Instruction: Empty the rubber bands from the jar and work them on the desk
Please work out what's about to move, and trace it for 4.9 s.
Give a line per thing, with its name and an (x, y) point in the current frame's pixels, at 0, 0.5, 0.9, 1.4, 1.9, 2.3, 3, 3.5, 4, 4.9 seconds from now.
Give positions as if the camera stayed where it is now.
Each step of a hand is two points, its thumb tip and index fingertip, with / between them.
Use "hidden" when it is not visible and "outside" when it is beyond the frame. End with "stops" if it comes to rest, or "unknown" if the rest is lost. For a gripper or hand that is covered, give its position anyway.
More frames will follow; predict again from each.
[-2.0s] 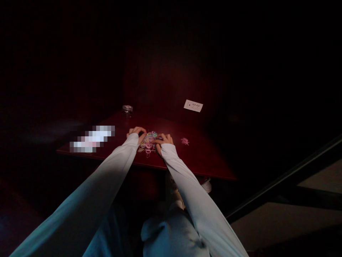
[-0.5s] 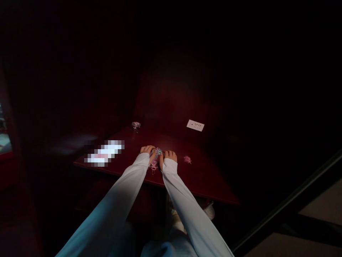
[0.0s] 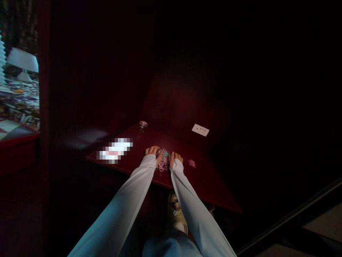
left hand: (160, 153)/(160, 149) (159, 153)/(159, 152) (159, 155)/(159, 152) (149, 146)/(151, 146) (154, 146)/(156, 147) (155, 142)/(150, 147) (156, 149)/(151, 154) (160, 156)/(155, 153) (158, 159)/(157, 154) (158, 154)/(157, 152)
right hand: (173, 153)/(170, 154) (181, 151)/(173, 154) (180, 154)/(173, 155) (181, 154)/(179, 152) (177, 152)/(174, 149) (183, 156)/(180, 154) (183, 156)/(179, 152) (177, 158)/(171, 156) (168, 159)/(166, 155) (164, 164)/(164, 162)

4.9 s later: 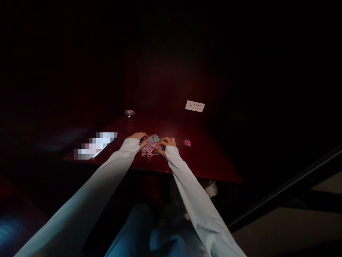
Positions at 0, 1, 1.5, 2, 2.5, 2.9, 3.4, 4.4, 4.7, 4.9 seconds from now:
left hand: (147, 140)/(147, 139) (150, 142)/(151, 141) stops
right hand: (156, 149)/(155, 147) (156, 144)/(156, 144) (155, 144)/(155, 144) (159, 143)/(158, 143) (157, 145)/(156, 142) (153, 147)/(153, 145) (153, 147)/(154, 145) (153, 145)/(153, 143) (154, 143)/(155, 145) (156, 142)/(157, 143)

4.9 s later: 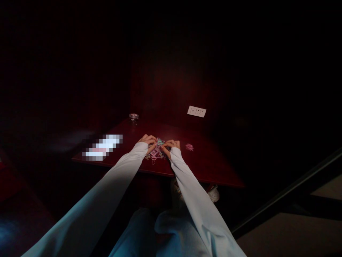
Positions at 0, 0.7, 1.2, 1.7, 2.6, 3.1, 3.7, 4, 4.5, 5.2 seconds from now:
pink rubber band: hidden hidden (164, 144) (194, 145) (190, 146) hidden hidden hidden hidden hidden
left hand: (156, 143)/(156, 146) (156, 142)/(156, 146) (151, 137)/(151, 142) (146, 138)/(147, 140) (147, 139)/(148, 141) (152, 144)/(153, 143) (154, 144)/(154, 143) (151, 141)/(152, 140) (147, 136)/(144, 143) (148, 137)/(147, 135)
right hand: (160, 145)/(160, 146) (157, 148)/(157, 146) (163, 145)/(163, 145) (195, 143)/(194, 146) (191, 144)/(192, 148) (166, 147)/(166, 147) (167, 142)/(164, 145) (174, 138)/(168, 150) (168, 139)/(163, 149) (151, 151)/(155, 137)

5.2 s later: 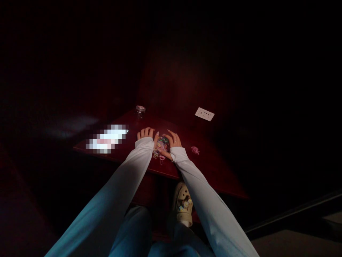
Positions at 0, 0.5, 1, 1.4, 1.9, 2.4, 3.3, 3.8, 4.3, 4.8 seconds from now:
left hand: (156, 133)/(154, 131) (151, 133)/(153, 131) (155, 135)/(156, 135) (155, 135)/(155, 135) (164, 143)/(164, 143) (164, 142)/(166, 141) (163, 140)/(163, 140) (164, 139)/(163, 140) (164, 139)/(163, 139) (165, 141)/(164, 142)
right hand: (159, 150)/(163, 135) (162, 145)/(161, 143) (172, 143)/(171, 143) (180, 134)/(176, 135) (174, 137)/(172, 142) (168, 141)/(168, 143) (168, 144)/(168, 143) (168, 144)/(168, 143) (169, 147)/(168, 142) (170, 142)/(167, 140)

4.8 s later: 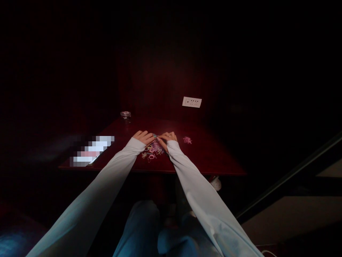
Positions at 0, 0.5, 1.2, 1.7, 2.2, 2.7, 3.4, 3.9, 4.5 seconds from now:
pink rubber band: hidden (159, 139) (164, 135) (194, 134) (191, 135) hidden hidden hidden hidden
right hand: (157, 138)/(155, 138) (157, 138)/(157, 140) (165, 133)/(164, 136) (196, 132)/(195, 135) (192, 134)/(192, 137) (160, 138)/(159, 137) (152, 146)/(153, 145) (152, 144)/(154, 145) (154, 139)/(155, 142)

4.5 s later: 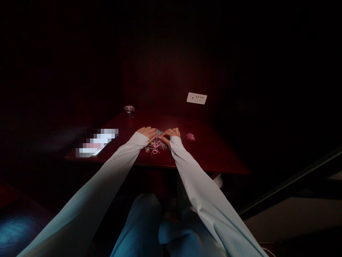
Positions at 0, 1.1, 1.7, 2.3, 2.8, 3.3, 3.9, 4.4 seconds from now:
pink rubber band: (160, 136) (192, 132) hidden hidden hidden hidden hidden hidden
left hand: (155, 135)/(155, 137) (152, 132)/(153, 133) (152, 131)/(152, 133) (151, 130)/(150, 132) (157, 137)/(157, 137) (159, 141)/(156, 137) (157, 139)/(158, 139) (156, 136)/(155, 138)
right hand: (158, 134)/(159, 137) (193, 130)/(194, 134) (174, 132)/(173, 132) (161, 143)/(158, 139) (161, 141)/(159, 140) (161, 140)/(159, 138) (162, 140)/(160, 139) (165, 133)/(164, 138)

